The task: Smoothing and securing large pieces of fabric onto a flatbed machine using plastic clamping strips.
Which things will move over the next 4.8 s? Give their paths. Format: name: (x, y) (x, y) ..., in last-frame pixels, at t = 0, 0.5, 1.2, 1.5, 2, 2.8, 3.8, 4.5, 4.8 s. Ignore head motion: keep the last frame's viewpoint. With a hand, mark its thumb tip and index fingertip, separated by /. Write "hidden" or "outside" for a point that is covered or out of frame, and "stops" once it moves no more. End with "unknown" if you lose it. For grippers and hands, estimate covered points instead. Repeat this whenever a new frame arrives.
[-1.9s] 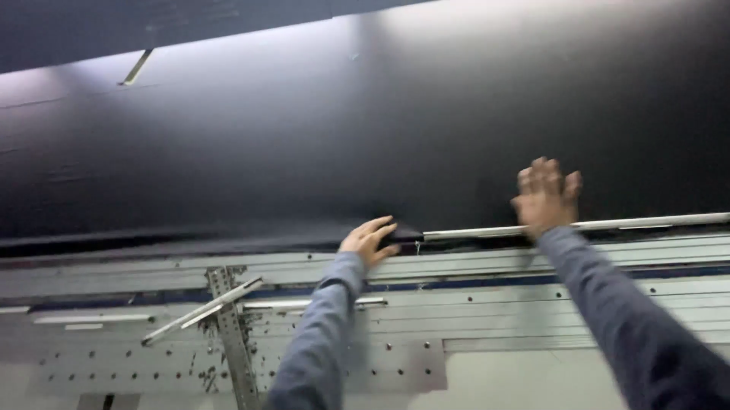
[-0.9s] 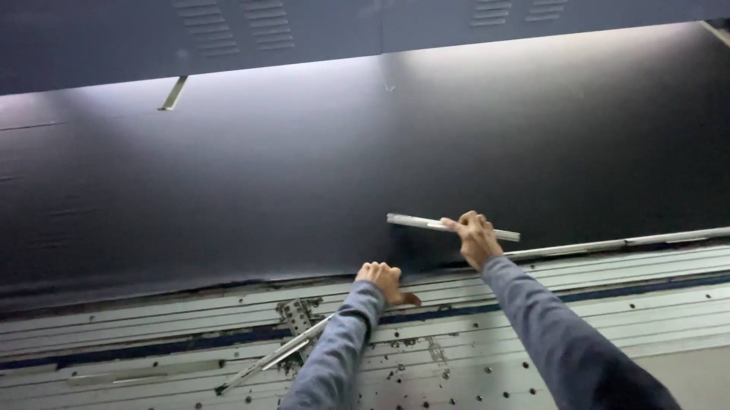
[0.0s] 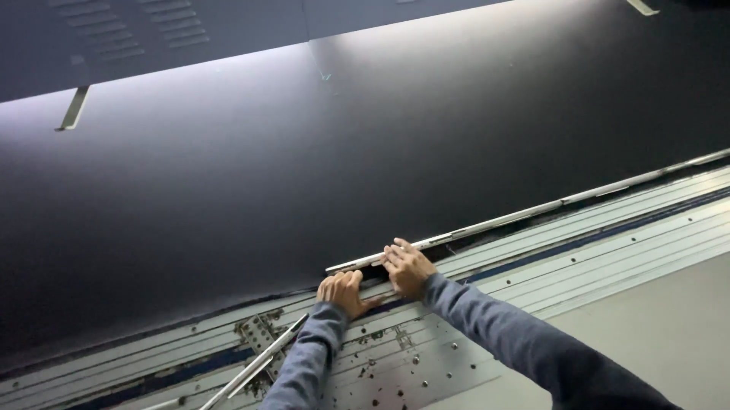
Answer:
large black fabric sheet: (342, 165) (344, 159) (351, 150) (351, 155) (343, 150) (260, 172) (213, 179) (222, 180) (220, 175)
white plastic clamping strip: (255, 363) (255, 363) (255, 363) (255, 363) (255, 363) (261, 356) (246, 287) (259, 290) (258, 289)
left hand: (384, 296)/(360, 274) (372, 231)/(363, 221) (373, 225)/(349, 209) (374, 231)/(351, 215) (371, 222)/(345, 208) (235, 300)/(239, 290) (232, 311)/(219, 321) (219, 302)/(215, 311) (227, 272)/(215, 257)
right hand: (390, 270)/(380, 259) (387, 273)/(382, 261) (387, 215)/(390, 189) (385, 227)/(396, 201) (415, 213)/(422, 185) (234, 388)/(220, 378) (227, 296)/(214, 297) (232, 316)/(230, 304) (235, 318)/(231, 303)

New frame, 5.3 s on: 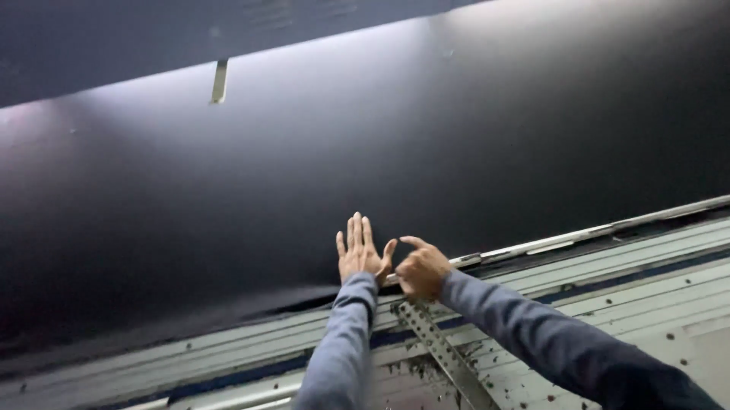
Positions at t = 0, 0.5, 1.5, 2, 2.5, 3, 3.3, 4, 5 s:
large black fabric sheet: (382, 148) (387, 148) (270, 178) (236, 187) (211, 196) (252, 191) (262, 181) (238, 187) (256, 174)
white plastic clamping strip: (257, 399) (257, 399) (289, 386) (302, 287) (260, 283) (272, 306) (268, 309) (264, 309) (281, 305)
left hand: (397, 242)/(366, 221) (392, 241)/(363, 221) (281, 322)/(277, 300) (238, 297)/(226, 303) (232, 367)/(221, 341) (247, 353)/(229, 345) (243, 338)/(235, 336) (232, 291)/(212, 266) (236, 279)/(215, 257)
right hand: (401, 276)/(404, 278) (412, 240)/(412, 253) outside (275, 305)/(269, 299) (236, 293)/(227, 294) (257, 320)/(245, 316) (249, 336)/(243, 321) (250, 334)/(249, 322) (292, 262)/(321, 231)

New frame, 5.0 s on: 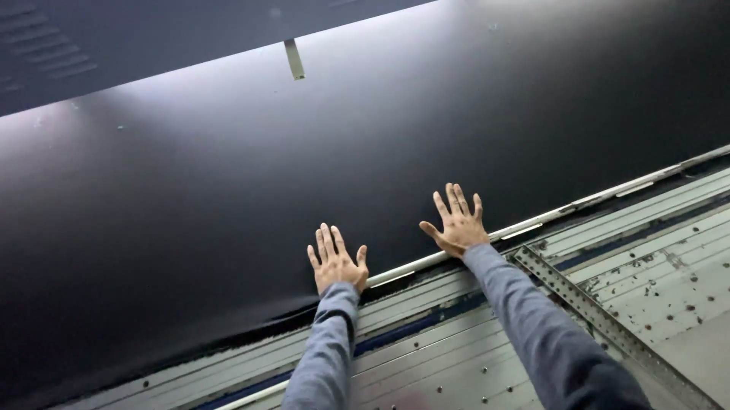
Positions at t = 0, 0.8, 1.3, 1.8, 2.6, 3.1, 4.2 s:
large black fabric sheet: (376, 142) (261, 188) (225, 196) (209, 199) (197, 210) (220, 212) (214, 205)
white plastic clamping strip: (253, 397) (253, 397) outside outside (228, 300) (219, 341) (256, 323)
left hand: (367, 246)/(335, 229) (239, 346)/(233, 326) (196, 323)/(194, 328) (197, 339)/(197, 344) (210, 400)/(193, 370) (231, 394)/(207, 376) (219, 306)/(193, 282)
right hand: (419, 225)/(434, 196) outside/(241, 382) outside outside (216, 304)/(199, 303) (208, 346)/(197, 349) (253, 332)/(239, 337)

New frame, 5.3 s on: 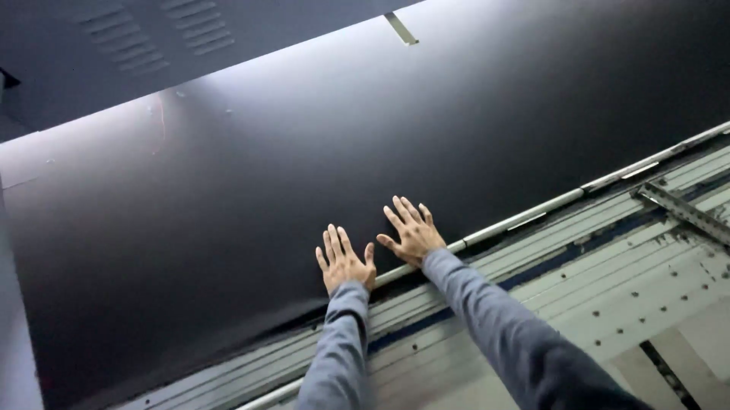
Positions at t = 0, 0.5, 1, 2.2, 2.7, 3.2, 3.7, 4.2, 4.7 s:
large black fabric sheet: (365, 154) (350, 153) (352, 159) (291, 184) (313, 179) (314, 176) (301, 187) (299, 179) (284, 190)
white plastic clamping strip: (401, 271) (420, 262) (404, 268) stops
white plastic clamping strip: (271, 396) (271, 396) (271, 396) (275, 285) (256, 328) (262, 328) (261, 328) (260, 330) (265, 329)
left hand: (374, 245)/(342, 230) (371, 243)/(339, 227) (272, 341)/(269, 318) (241, 367)/(234, 358) (250, 369)/(244, 362) (240, 368)/(234, 367) (228, 309)/(211, 289) (225, 306)/(196, 289) (224, 307)/(197, 287)
right hand: (376, 238)/(385, 210) (421, 227)/(428, 192) (337, 302)/(330, 276) (258, 291)/(251, 287) (251, 330)/(236, 331) (255, 331)/(246, 332) (252, 331)/(247, 335) (234, 333)/(233, 336) (234, 284)/(247, 307)

